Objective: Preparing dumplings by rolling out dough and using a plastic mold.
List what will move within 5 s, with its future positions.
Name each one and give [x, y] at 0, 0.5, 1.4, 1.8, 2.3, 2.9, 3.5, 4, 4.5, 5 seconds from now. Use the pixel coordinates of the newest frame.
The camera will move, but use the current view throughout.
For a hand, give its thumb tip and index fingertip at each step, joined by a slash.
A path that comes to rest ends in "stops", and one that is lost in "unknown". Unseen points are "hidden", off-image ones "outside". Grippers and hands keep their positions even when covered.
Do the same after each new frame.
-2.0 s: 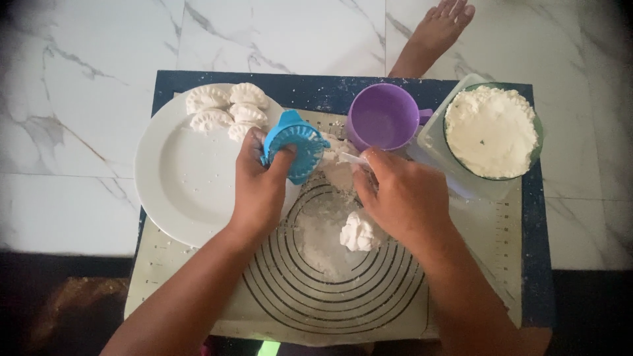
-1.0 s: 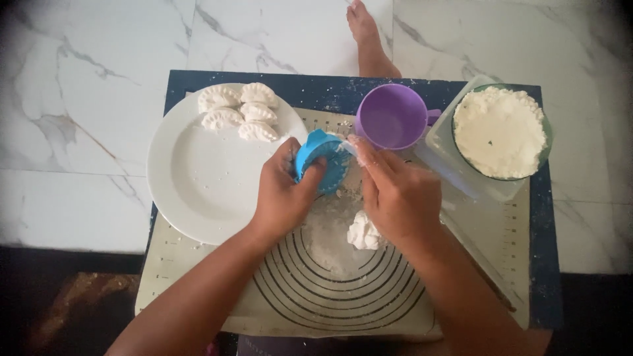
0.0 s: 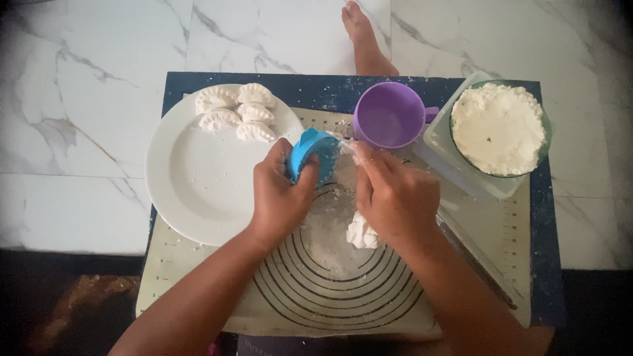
blue plastic dumpling mold: [315, 156] [319, 161] [314, 156] [311, 155] [310, 158] [316, 160] [315, 157] [323, 163] [325, 167] [327, 166]
left hand: [309, 160]/[305, 161] [321, 170]/[313, 164] [308, 162]/[305, 157] [302, 161]/[300, 161] [310, 156]/[309, 150] [315, 158]/[310, 139] [310, 156]/[313, 144] [319, 163]/[317, 151] [324, 170]/[318, 155] [324, 169]/[321, 153]
right hand: [363, 157]/[357, 141] [362, 158]/[356, 149] [353, 158]/[350, 146] [354, 160]/[348, 148] [359, 158]/[354, 147] [355, 162]/[351, 149] [360, 159]/[355, 144] [351, 161]/[353, 152] stops

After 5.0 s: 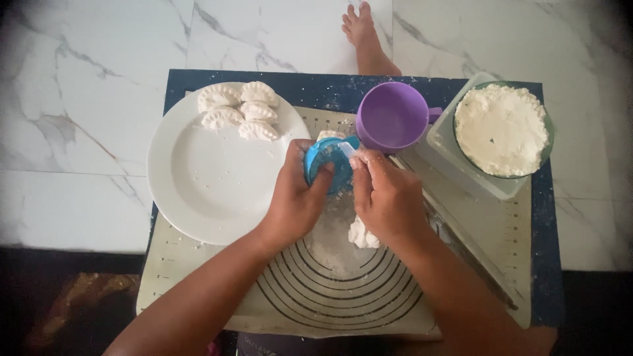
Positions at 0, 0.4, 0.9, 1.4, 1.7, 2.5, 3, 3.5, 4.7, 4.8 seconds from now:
blue plastic dumpling mold: [330, 164] [332, 164] [332, 164] [332, 163] [329, 162] [338, 165] [335, 157] [334, 157] [334, 152] [332, 150]
left hand: [327, 166]/[324, 150] [329, 166]/[325, 148] [331, 167]/[327, 149] [329, 171]/[328, 151] [326, 168]/[327, 148] [334, 162]/[338, 151] [332, 159]/[330, 139] [332, 159]/[328, 139] [318, 167]/[323, 139] [320, 169]/[324, 143]
right hand: [350, 160]/[355, 153] [350, 159]/[354, 153] [350, 161]/[351, 159] [352, 161]/[353, 156] [353, 164]/[352, 159] [354, 161]/[352, 157] [358, 161]/[357, 158] [355, 157]/[356, 149] [357, 171]/[350, 172] [364, 160]/[357, 156]

